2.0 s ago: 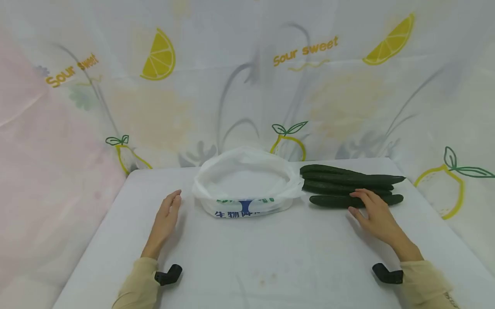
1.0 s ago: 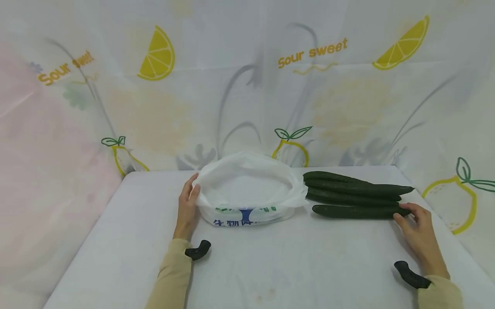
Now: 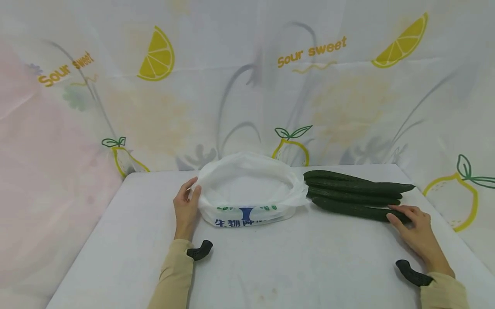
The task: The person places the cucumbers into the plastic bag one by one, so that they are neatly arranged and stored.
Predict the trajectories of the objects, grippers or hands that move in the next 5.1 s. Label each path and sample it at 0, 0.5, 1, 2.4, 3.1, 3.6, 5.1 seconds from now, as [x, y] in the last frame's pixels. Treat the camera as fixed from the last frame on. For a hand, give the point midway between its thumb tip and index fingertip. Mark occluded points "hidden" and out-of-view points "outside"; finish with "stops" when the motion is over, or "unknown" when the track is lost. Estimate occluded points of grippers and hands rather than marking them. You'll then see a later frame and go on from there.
slender dark green cucumber: [360, 211] [362, 219] [362, 218] [342, 183] [316, 180] [299, 177] [263, 173]
right hand: [387, 213] [386, 224] [385, 224] [368, 193] [340, 189] [322, 184] [282, 176]

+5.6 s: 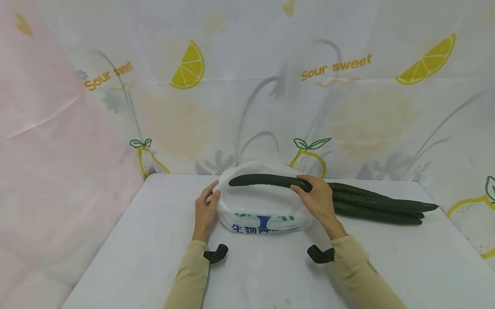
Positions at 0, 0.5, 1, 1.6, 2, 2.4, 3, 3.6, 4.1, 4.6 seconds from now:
slender dark green cucumber: [271, 179] [265, 180] [262, 183] [262, 186] stops
right hand: [290, 183] [283, 181] [280, 182] [280, 186] [285, 189] [285, 190] [291, 188] [292, 188] [291, 191] [292, 192]

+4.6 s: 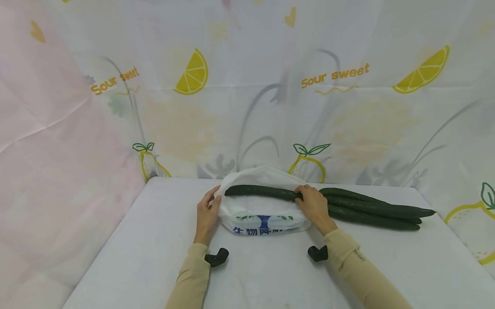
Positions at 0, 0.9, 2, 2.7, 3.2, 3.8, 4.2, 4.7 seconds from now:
right hand: [291, 196] [299, 195] [341, 203] [369, 213] [396, 213] [407, 215] [403, 214] [403, 217]

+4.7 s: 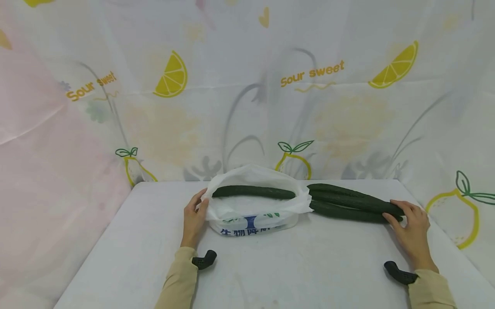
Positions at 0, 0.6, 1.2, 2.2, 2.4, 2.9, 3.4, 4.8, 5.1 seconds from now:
long dark green cucumber with pointed tip: [360, 202] [360, 201] [362, 200] [369, 196] [368, 195] [362, 193] [354, 193] [321, 188] [316, 189]
right hand: [385, 209] [387, 210] [386, 212] [395, 207] [394, 206] [388, 204] [379, 202] [344, 193] [338, 193]

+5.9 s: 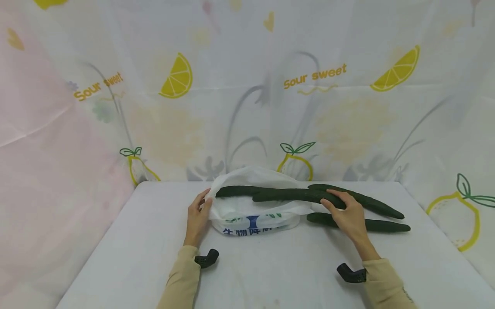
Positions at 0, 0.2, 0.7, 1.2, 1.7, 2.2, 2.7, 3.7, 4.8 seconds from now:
long dark green cucumber with pointed tip: [301, 195] [297, 195] [288, 194] [279, 193] [273, 192] [268, 192] [263, 192] [256, 191] [259, 192]
right hand: [321, 197] [317, 197] [309, 196] [299, 194] [293, 193] [288, 193] [282, 192] [273, 191] [280, 194]

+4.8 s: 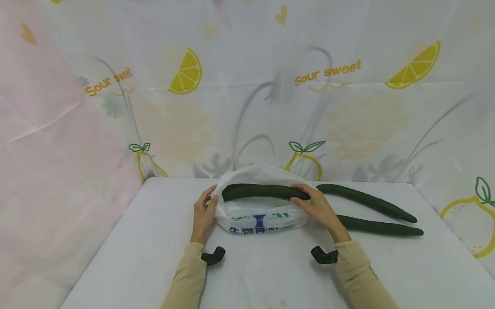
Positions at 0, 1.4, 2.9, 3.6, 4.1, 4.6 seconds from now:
right hand: [287, 193] [289, 200] [289, 204] [291, 204] [314, 203] [335, 209]

